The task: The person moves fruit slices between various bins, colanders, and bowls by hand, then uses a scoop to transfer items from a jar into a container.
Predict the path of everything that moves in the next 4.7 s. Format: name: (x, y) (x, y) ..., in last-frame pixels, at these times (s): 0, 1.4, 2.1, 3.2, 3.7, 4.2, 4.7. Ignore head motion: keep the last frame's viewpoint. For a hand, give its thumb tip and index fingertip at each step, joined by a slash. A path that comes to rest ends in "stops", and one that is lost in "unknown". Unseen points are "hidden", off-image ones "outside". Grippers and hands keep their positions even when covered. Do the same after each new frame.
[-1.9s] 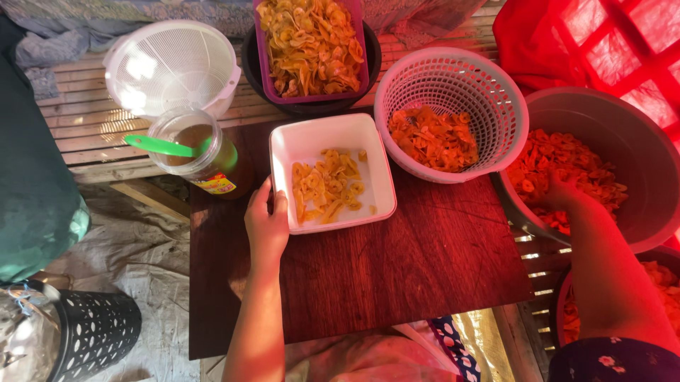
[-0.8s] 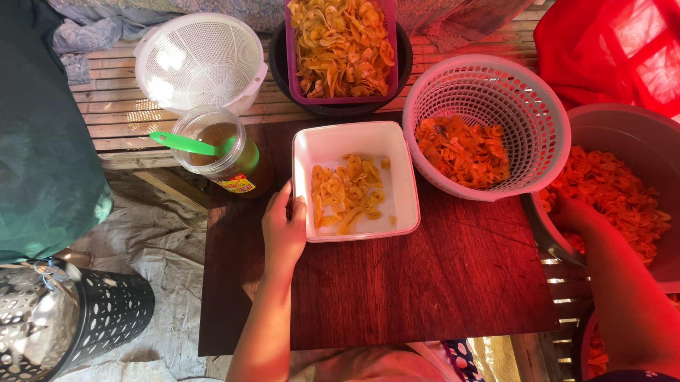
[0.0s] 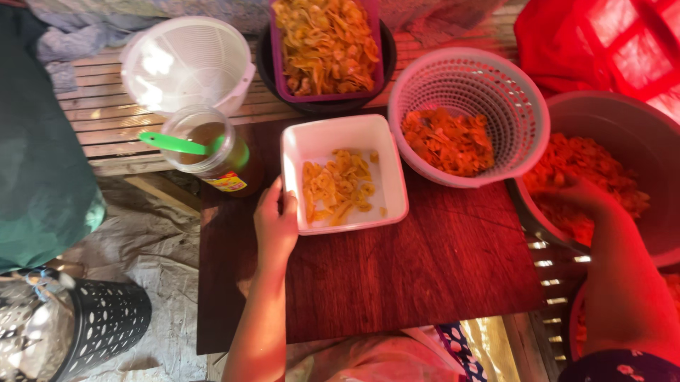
clear plastic syrup jar with yellow label: (211, 153) (211, 153) (211, 153) (244, 150) stops
green plastic scoop: (184, 145) (184, 145) (182, 144) (246, 138) (256, 135) (257, 125) (284, 106)
handful of yellow-orange fruit slices: (548, 183) (338, 154) hidden hidden hidden hidden hidden
left hand: (292, 192)/(286, 173) (297, 191)/(288, 175) (173, 145)/(161, 135) (216, 145)/(226, 136) (219, 144)/(215, 130) (218, 146)/(209, 127) (215, 149)/(211, 128)
right hand: (538, 192)/(550, 173) (332, 171)/(330, 140) (186, 139)/(165, 117) (263, 115)/(260, 112) (258, 107)/(272, 112) (296, 95)/(297, 111) (340, 87)/(338, 97)

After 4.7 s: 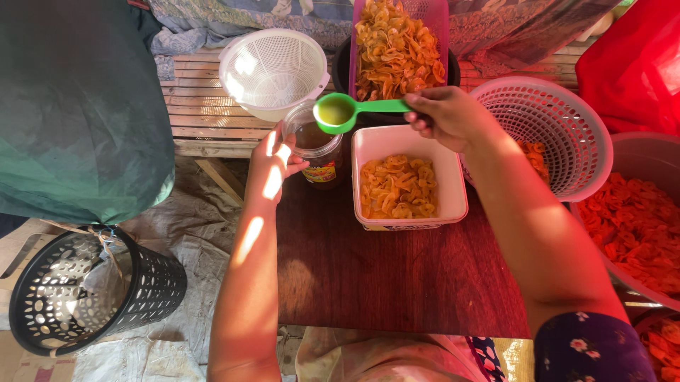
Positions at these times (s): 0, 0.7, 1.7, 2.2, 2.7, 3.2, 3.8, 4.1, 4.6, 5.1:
green plastic scoop: (357, 108) (430, 164) (330, 140) (336, 130) (345, 119) (427, 164) (375, 107) (324, 132) (333, 129) (342, 117)
left hand: (290, 138)/(287, 121) (295, 145)/(289, 129) (304, 144)/(295, 124) (300, 142)/(293, 123) stops
right hand: (411, 97)/(407, 106) (472, 179)/(472, 166) (355, 124)/(354, 130) (380, 119)/(380, 126) (394, 114)/(392, 119) (473, 162)/(466, 164) (432, 100)/(425, 100) (339, 125)/(341, 121) (371, 103)/(369, 112) (390, 102)/(390, 108)

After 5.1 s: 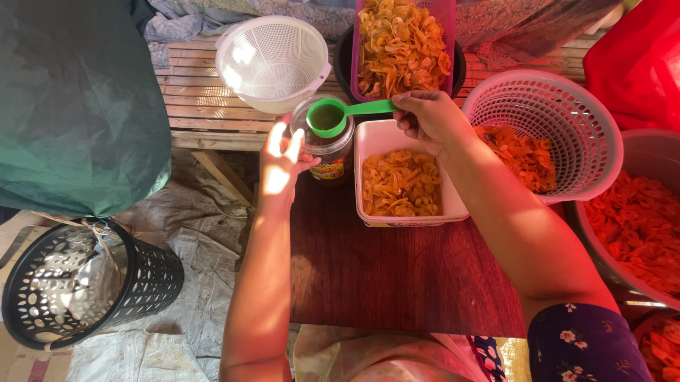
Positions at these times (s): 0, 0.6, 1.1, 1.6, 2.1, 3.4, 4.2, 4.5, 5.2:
white square plastic tub: (410, 173) (410, 173) (410, 173) (410, 173) (410, 173) (401, 145) stops
clear plastic syrup jar with yellow label: (325, 140) (325, 140) (324, 143) (315, 143) (295, 133) stops
green plastic scoop: (346, 111) (428, 144) (405, 105) (316, 128) (292, 124) stops
left hand: (301, 134)/(291, 113) (298, 134)/(287, 114) (300, 135)/(290, 116) (283, 130)/(283, 111) (263, 110)/(266, 92) (348, 158)/(350, 145) (347, 169)/(346, 155) stops
right hand: (397, 97)/(397, 104) (478, 139)/(471, 139) (459, 103)/(453, 98) (398, 148)/(401, 122) (459, 194)/(470, 175) (461, 176)/(468, 142) (458, 175)/(462, 145) (462, 177)/(470, 146) (460, 182)/(467, 150)

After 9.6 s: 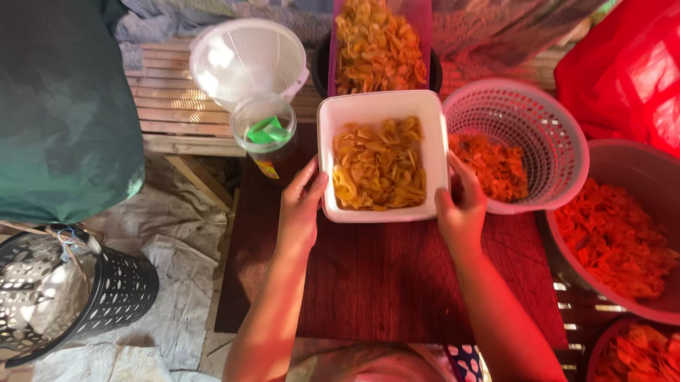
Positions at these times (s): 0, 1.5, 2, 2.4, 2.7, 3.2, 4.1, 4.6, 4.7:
white square plastic tub: (384, 156) (380, 169) (384, 171) (384, 158) (384, 171) (388, 167) (384, 173) (389, 168) (394, 158)
left hand: (325, 173)/(322, 154) (326, 181)/(327, 165) (329, 180)/(328, 163) (325, 175)/(325, 159) (328, 183)/(329, 168) (329, 175)/(330, 161) (328, 185)/(329, 170) (333, 181)/(332, 164) (331, 173)/(330, 157)
right hand: (440, 183)/(448, 153) (437, 202)/(445, 171) (440, 196)/(447, 167) (439, 195)/(446, 165) (440, 194)/(443, 164) (442, 188)/(447, 157) (440, 199)/(445, 168) (446, 192)/(450, 163) (447, 192)/(453, 162)

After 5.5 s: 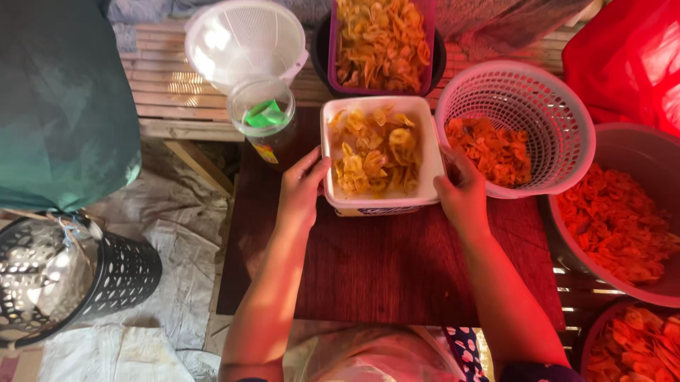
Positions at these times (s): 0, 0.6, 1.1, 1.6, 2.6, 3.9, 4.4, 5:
white square plastic tub: (382, 155) (392, 145) (391, 144) (384, 139) (385, 152) (387, 144) (384, 150) (387, 154)

